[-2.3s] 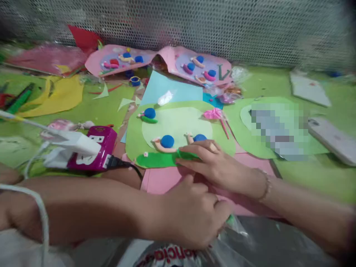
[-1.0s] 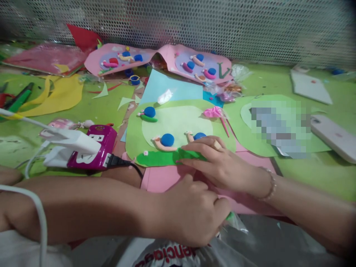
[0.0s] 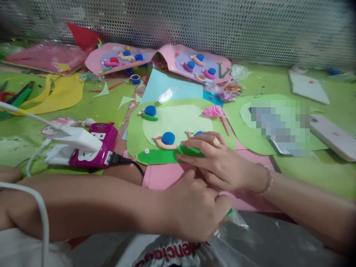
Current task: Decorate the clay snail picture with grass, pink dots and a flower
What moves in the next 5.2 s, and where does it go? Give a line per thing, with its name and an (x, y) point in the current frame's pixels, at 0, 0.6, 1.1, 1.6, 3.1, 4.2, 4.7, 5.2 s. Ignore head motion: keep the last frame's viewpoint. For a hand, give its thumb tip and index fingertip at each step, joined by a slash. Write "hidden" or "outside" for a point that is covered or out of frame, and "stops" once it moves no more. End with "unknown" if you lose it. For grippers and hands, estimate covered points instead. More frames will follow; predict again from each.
plastic bag of green clay: (231, 214) (231, 214) (225, 211) (224, 211) (228, 210) (211, 167) (214, 168) (215, 170)
left hand: (225, 215)/(213, 207) (226, 217)/(213, 206) (219, 212)/(210, 207) (221, 214)/(212, 208) (225, 215)/(212, 204) (219, 160)/(216, 153) (222, 164)/(215, 157) unknown
right hand: (199, 169)/(179, 157) (198, 171)/(179, 159) (197, 174)/(178, 158) (193, 176)/(178, 159) (198, 169)/(178, 157) (221, 154)/(220, 158) (222, 160)/(216, 161) (229, 164)/(223, 167)

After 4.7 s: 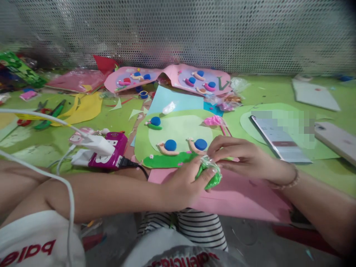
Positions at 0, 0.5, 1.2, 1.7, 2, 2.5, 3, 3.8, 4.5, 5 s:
plastic bag of green clay: (210, 173) (211, 175) (212, 177) (212, 180) (213, 180) (213, 182) (214, 185) (215, 186) (214, 183) (213, 182)
right hand: (216, 165)/(210, 165) (222, 168)/(216, 171) (219, 169)/(214, 172) (224, 173)/(217, 173) (223, 173)/(216, 175) (226, 176)/(216, 176) (221, 173)/(217, 180) (219, 172)/(217, 181) (218, 172)/(215, 175) (220, 169)/(219, 171)

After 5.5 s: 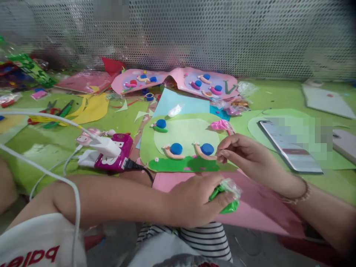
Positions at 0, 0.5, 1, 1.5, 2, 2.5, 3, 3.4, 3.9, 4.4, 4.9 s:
plastic bag of green clay: (227, 197) (234, 211) (235, 221) (235, 221) (236, 219) (239, 224) stops
left hand: (236, 196)/(227, 189) (243, 219)/(225, 210) (237, 229)/(222, 216) (239, 230)/(225, 214) (242, 230)/(226, 215) (240, 232)/(226, 218) (244, 232)/(226, 217) (241, 231)/(224, 217) (243, 231)/(224, 218) (244, 232)/(222, 220) (240, 227)/(226, 216)
right hand: (221, 151)/(221, 151) (215, 159)/(210, 154) (209, 167)/(201, 158) (212, 161)/(204, 152) (213, 158)/(206, 146) (201, 154)/(193, 141) (201, 157)/(189, 149) (213, 162)/(196, 153) (209, 163)/(193, 153) (211, 163)/(193, 152) (211, 165)/(194, 150)

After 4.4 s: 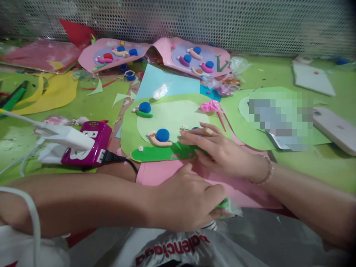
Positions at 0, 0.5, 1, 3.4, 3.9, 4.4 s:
left hand: (230, 215)/(210, 204) (226, 211)/(213, 200) (227, 211)/(213, 202) (223, 210)/(216, 204) stops
right hand: (199, 148)/(180, 138) (199, 151)/(181, 136) (200, 155)/(181, 143) (222, 158)/(230, 164) (219, 156)/(207, 159) (220, 153)/(209, 159)

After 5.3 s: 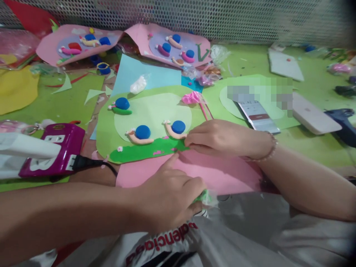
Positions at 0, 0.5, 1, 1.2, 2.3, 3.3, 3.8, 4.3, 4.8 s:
plastic bag of green clay: (204, 197) (205, 197) (204, 196) (203, 194) (193, 184) (194, 183) stops
left hand: (204, 201)/(198, 196) (203, 201)/(198, 196) (206, 202)/(197, 196) (201, 197)/(196, 191) (202, 188)/(185, 190) (206, 189)/(192, 187) (208, 186)/(194, 187) (208, 184)/(194, 179) (207, 181)/(199, 175)

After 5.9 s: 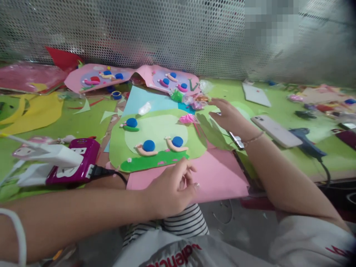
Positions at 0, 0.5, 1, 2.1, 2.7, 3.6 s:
small clear bag of pale pink clay: (195, 105) (192, 106) (182, 168) (188, 169) stops
left hand: (196, 187)/(196, 176) (197, 190)/(194, 179) (195, 170)/(192, 162) (193, 177)/(193, 174) (195, 176)/(194, 176) (201, 180)/(198, 180)
right hand: (210, 114)/(205, 103) (196, 101)/(199, 102) (200, 161)/(194, 166) (200, 167)/(195, 169) (199, 169)/(199, 172) (203, 169)/(198, 174)

